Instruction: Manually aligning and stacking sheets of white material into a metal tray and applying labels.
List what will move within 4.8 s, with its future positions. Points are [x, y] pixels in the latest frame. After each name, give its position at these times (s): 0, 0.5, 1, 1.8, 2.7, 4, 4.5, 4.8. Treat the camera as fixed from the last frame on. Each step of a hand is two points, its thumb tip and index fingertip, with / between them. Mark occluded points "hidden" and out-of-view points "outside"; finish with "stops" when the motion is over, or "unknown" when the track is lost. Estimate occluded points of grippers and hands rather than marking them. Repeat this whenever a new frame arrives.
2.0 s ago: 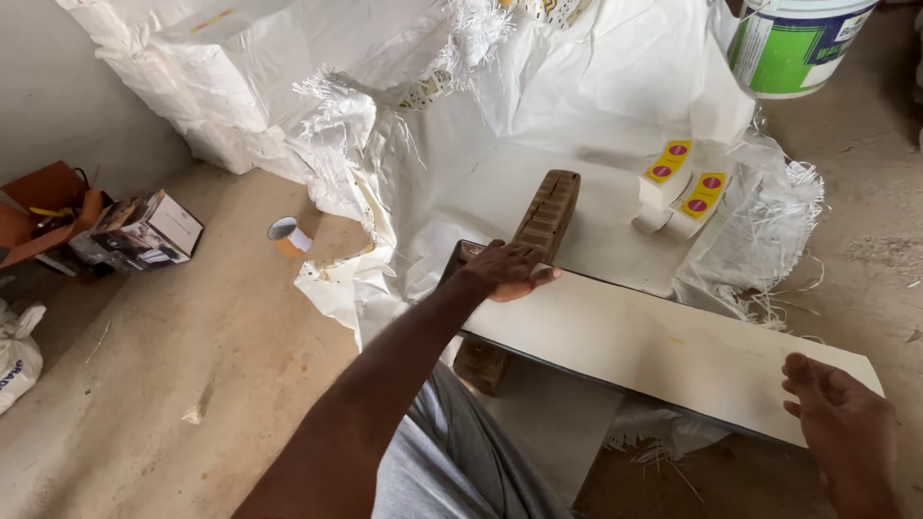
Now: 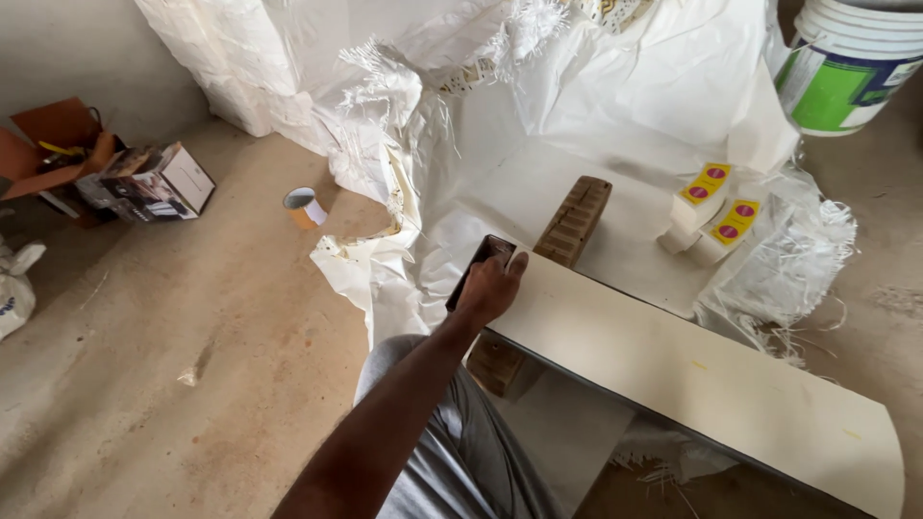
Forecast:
stack of yellow printed paper cup blanks: [728, 229] [728, 229] [728, 229] [728, 229] [706, 228] [707, 427] outside outside
left hand: [523, 257]/[516, 258] [524, 254]/[517, 259] [530, 264]/[514, 241] [540, 272]/[528, 247] [545, 273]/[530, 242] [674, 398]/[677, 389] outside/[878, 491] outside

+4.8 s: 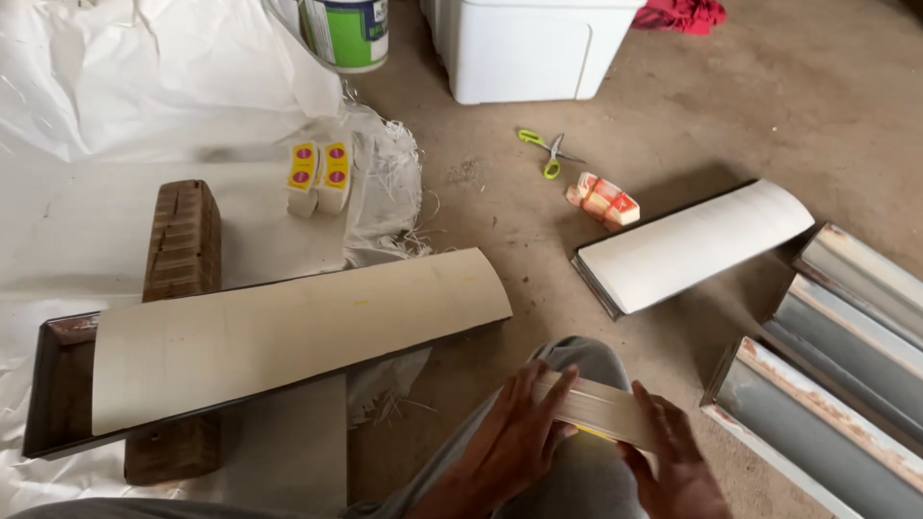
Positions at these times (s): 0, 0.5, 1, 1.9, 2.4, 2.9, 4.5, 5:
stack of yellow printed paper cup blanks: [598, 411] [603, 407] [603, 393] [627, 401] [430, 337] [63, 343] [109, 371] [97, 378]
left hand: [577, 429]/[572, 363] [573, 421]/[568, 354] [597, 421]/[570, 347] [585, 445]/[578, 385] [425, 400]/[391, 370] [101, 346]/[43, 363] [57, 361]/[69, 376] [79, 361]/[54, 380]
right hand: [617, 446]/[636, 388] [633, 445]/[670, 385] [593, 431]/[653, 361] unknown

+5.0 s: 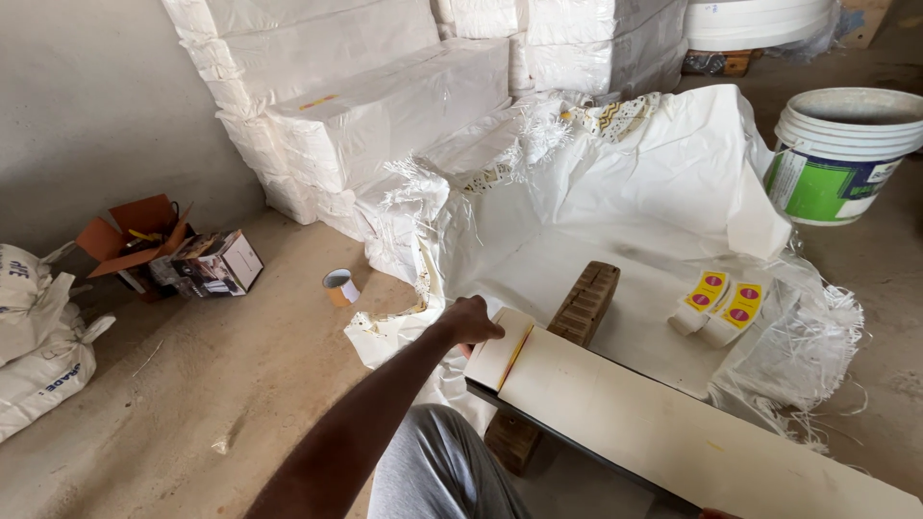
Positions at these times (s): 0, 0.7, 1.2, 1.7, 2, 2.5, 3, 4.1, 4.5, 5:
stack of yellow printed paper cup blanks: [499, 350] [498, 342] [582, 365] [719, 506] [726, 518] [722, 509] [727, 504] stops
left hand: [499, 335]/[482, 337] [498, 338]/[485, 328] [554, 367]/[564, 356] [568, 353]/[556, 305] [558, 362]/[545, 316] [543, 338]/[537, 298] [534, 316]/[538, 299] [586, 339]/[579, 315] [635, 370]/[627, 323] [601, 346]/[595, 342]

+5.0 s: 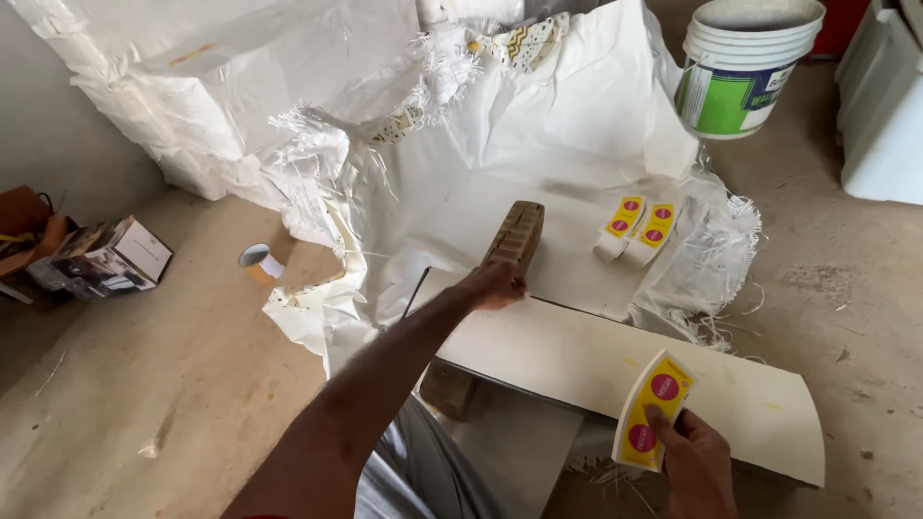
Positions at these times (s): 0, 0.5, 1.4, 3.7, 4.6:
metal tray packed with neatly aligned white paper blanks: [606, 368] [606, 368] [606, 368] [558, 360] [692, 369]
stack of yellow printed paper cup blanks: [650, 411] [652, 405] [817, 413] [793, 417] outside
left hand: [525, 291]/[521, 288] [555, 294]/[545, 279] [659, 378]/[638, 317] [412, 295]/[405, 299] [516, 319]/[466, 326]
right hand: [655, 407]/[648, 403] [656, 403]/[648, 400] [819, 406]/[815, 402] [776, 388]/[773, 414] outside

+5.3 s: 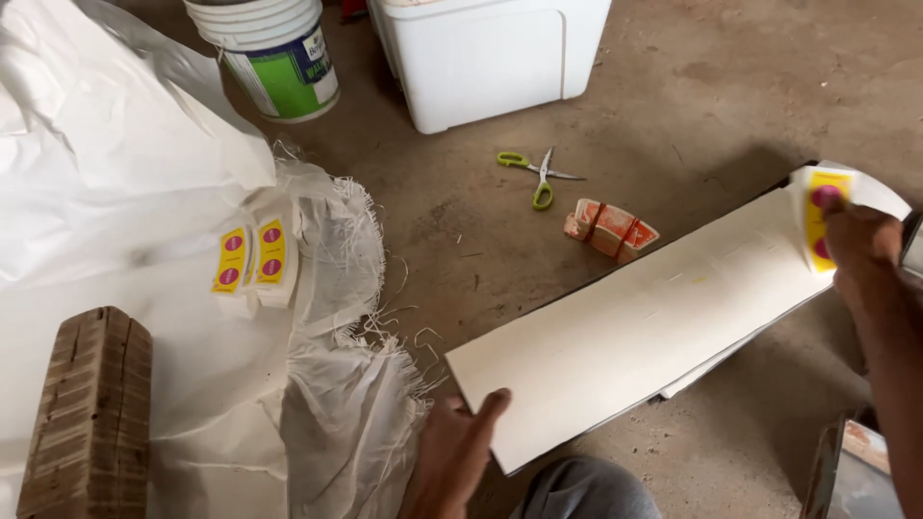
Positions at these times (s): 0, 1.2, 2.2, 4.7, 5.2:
metal tray packed with neatly aligned white paper blanks: [656, 317] [784, 449] [784, 449] hidden hidden
stack of yellow printed paper cup blanks: [824, 219] [591, 483] outside [388, 409] [384, 414]
left hand: [505, 396]/[481, 419] [565, 511]/[578, 505] [358, 505]/[401, 514] unknown
right hand: [839, 236]/[843, 250] [576, 495]/[571, 478] outside [379, 442]/[390, 414] [373, 449]/[389, 416]

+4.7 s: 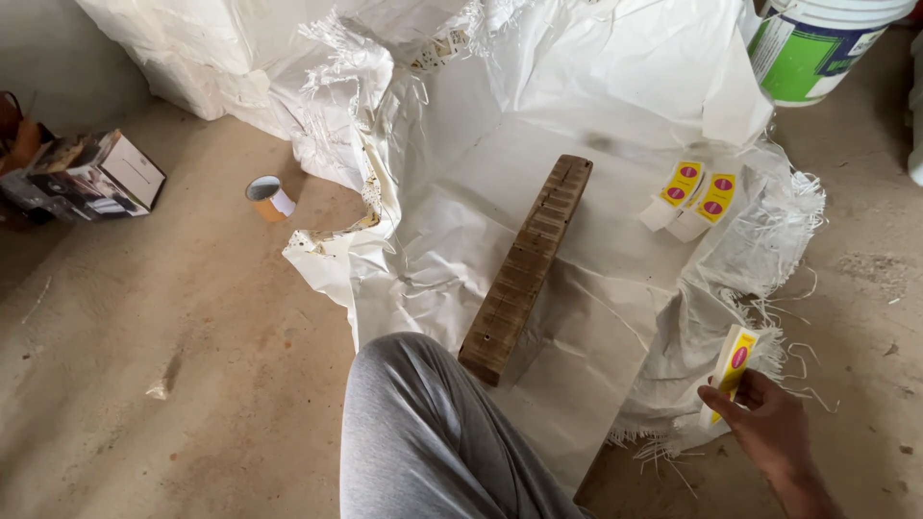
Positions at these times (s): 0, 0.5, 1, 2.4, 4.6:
stack of yellow printed paper cup blanks: [730, 375] [724, 375] [709, 370] [255, 310] hidden
metal tray of loose, uneven white paper blanks: hidden hidden hidden [289, 512] [671, 339]
right hand: [707, 390]/[720, 379] [701, 391]/[719, 380] [686, 390]/[704, 380] [247, 332]/[264, 328] unknown

